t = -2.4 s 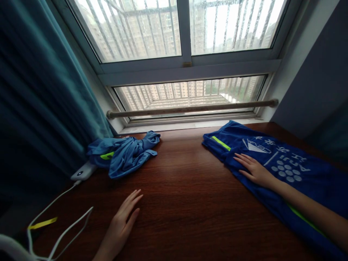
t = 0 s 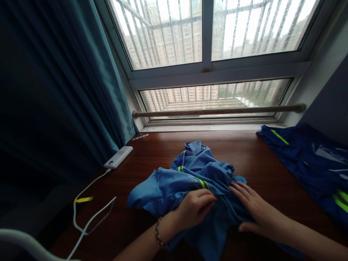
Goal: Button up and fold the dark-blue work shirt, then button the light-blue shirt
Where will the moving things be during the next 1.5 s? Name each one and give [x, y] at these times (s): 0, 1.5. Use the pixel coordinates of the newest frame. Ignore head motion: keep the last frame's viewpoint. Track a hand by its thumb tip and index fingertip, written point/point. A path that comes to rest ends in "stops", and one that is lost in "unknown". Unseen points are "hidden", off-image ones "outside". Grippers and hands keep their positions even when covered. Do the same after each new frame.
light-blue work shirt: [198, 192] [213, 208]
left hand: [212, 205]/[219, 203] [171, 171]/[173, 159]
right hand: [241, 225]/[230, 189] [253, 216]/[239, 190]

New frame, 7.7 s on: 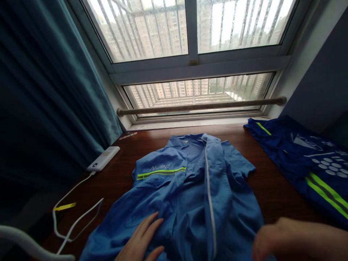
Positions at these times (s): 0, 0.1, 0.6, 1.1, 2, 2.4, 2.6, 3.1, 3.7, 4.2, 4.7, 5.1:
light-blue work shirt: [188, 199] [188, 199] [188, 193] [194, 187] [189, 180] stops
left hand: [156, 242]/[164, 219] [155, 236]/[162, 214] [173, 161]/[169, 156] [177, 147]/[174, 144] [186, 150]/[190, 148] [189, 150]/[187, 142] [188, 150]/[189, 146] [186, 149]/[189, 146] [187, 148]/[186, 147] [188, 147]/[186, 146] [188, 148]/[186, 147] [188, 145]/[187, 147]
right hand: [270, 245]/[252, 230] [253, 207]/[242, 202] [208, 159]/[206, 151] [213, 154]/[212, 147] [189, 151]/[187, 144] [191, 151]/[198, 140] [196, 143]/[196, 141] [194, 145]/[194, 146] [197, 139]/[197, 140] [191, 143]/[191, 144] [190, 148]/[186, 146] [189, 148]/[189, 146]

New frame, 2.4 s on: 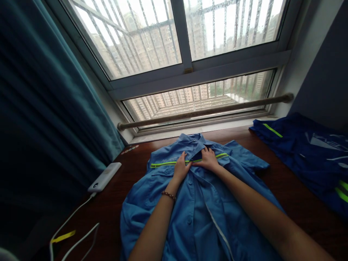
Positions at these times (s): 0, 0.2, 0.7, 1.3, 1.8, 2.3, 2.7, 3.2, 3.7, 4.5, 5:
right hand: [195, 162]/[201, 149] [199, 154]/[199, 151] [197, 155]/[197, 157] [199, 149]/[199, 150] [193, 154]/[193, 156] [192, 160]/[188, 158] [191, 160]/[191, 158] [189, 162]/[192, 159] [190, 159]/[192, 159] [191, 160]/[189, 157] [191, 161]/[191, 163]

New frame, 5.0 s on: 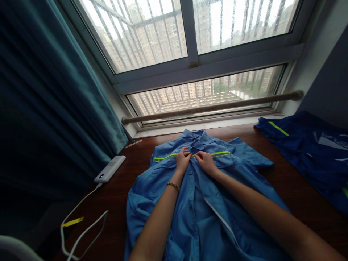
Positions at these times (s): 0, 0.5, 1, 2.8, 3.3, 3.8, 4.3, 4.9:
left hand: [192, 154]/[189, 148] [191, 150]/[190, 145] [189, 170]/[191, 167] [195, 168]/[192, 165] [196, 170]/[193, 168] [196, 166]/[191, 167] [195, 169]/[186, 164] [195, 171]/[189, 165]
right hand: [195, 156]/[194, 158] [201, 178]/[195, 172] [196, 181]/[200, 183] [200, 164]/[195, 168] [197, 167]/[193, 167] [197, 169]/[197, 168] [194, 169]/[197, 165] [194, 168]/[197, 169]

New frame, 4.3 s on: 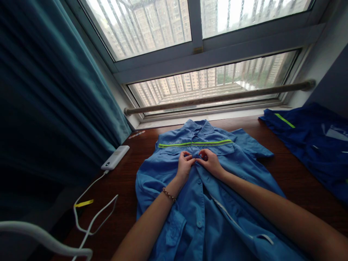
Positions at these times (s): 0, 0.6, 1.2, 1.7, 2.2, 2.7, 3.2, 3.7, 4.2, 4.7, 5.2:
left hand: [197, 159]/[189, 154] [198, 160]/[191, 154] [196, 156]/[194, 149] [198, 150]/[195, 143] [201, 167]/[201, 165] [201, 165]/[197, 165] [200, 165]/[197, 162] [201, 167]/[197, 164] [203, 168]/[198, 165] [201, 165]/[197, 164] [198, 167]/[194, 163]
right hand: [197, 159]/[199, 155] [196, 157]/[199, 159] [201, 169]/[206, 168] [205, 164]/[203, 161] [206, 162]/[204, 163] [207, 164]/[202, 165] [207, 164]/[202, 164] [204, 165]/[199, 164] [202, 165]/[201, 165] [201, 169]/[203, 167] [200, 170]/[202, 166]

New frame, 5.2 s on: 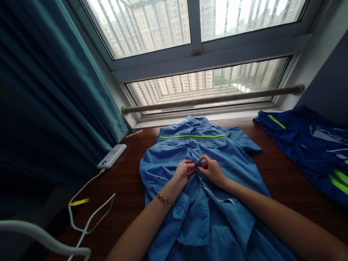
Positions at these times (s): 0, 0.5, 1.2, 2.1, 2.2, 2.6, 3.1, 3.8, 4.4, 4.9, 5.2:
left hand: [195, 165]/[191, 161] [199, 165]/[193, 161] [197, 154]/[193, 152] [203, 173]/[200, 170] [202, 174]/[199, 171] [202, 170]/[198, 167] [202, 167]/[197, 165] [204, 167]/[199, 166] [197, 165]/[194, 164] [199, 164]/[194, 162] [202, 167]/[196, 162]
right hand: [198, 167]/[199, 163] [199, 160]/[202, 163] [201, 169]/[206, 169] [205, 168]/[202, 163] [206, 170]/[202, 166] [205, 163]/[200, 164] [204, 164]/[201, 164] [203, 170]/[204, 171] [199, 172]/[203, 166] [199, 167]/[204, 168] [200, 164]/[205, 169]

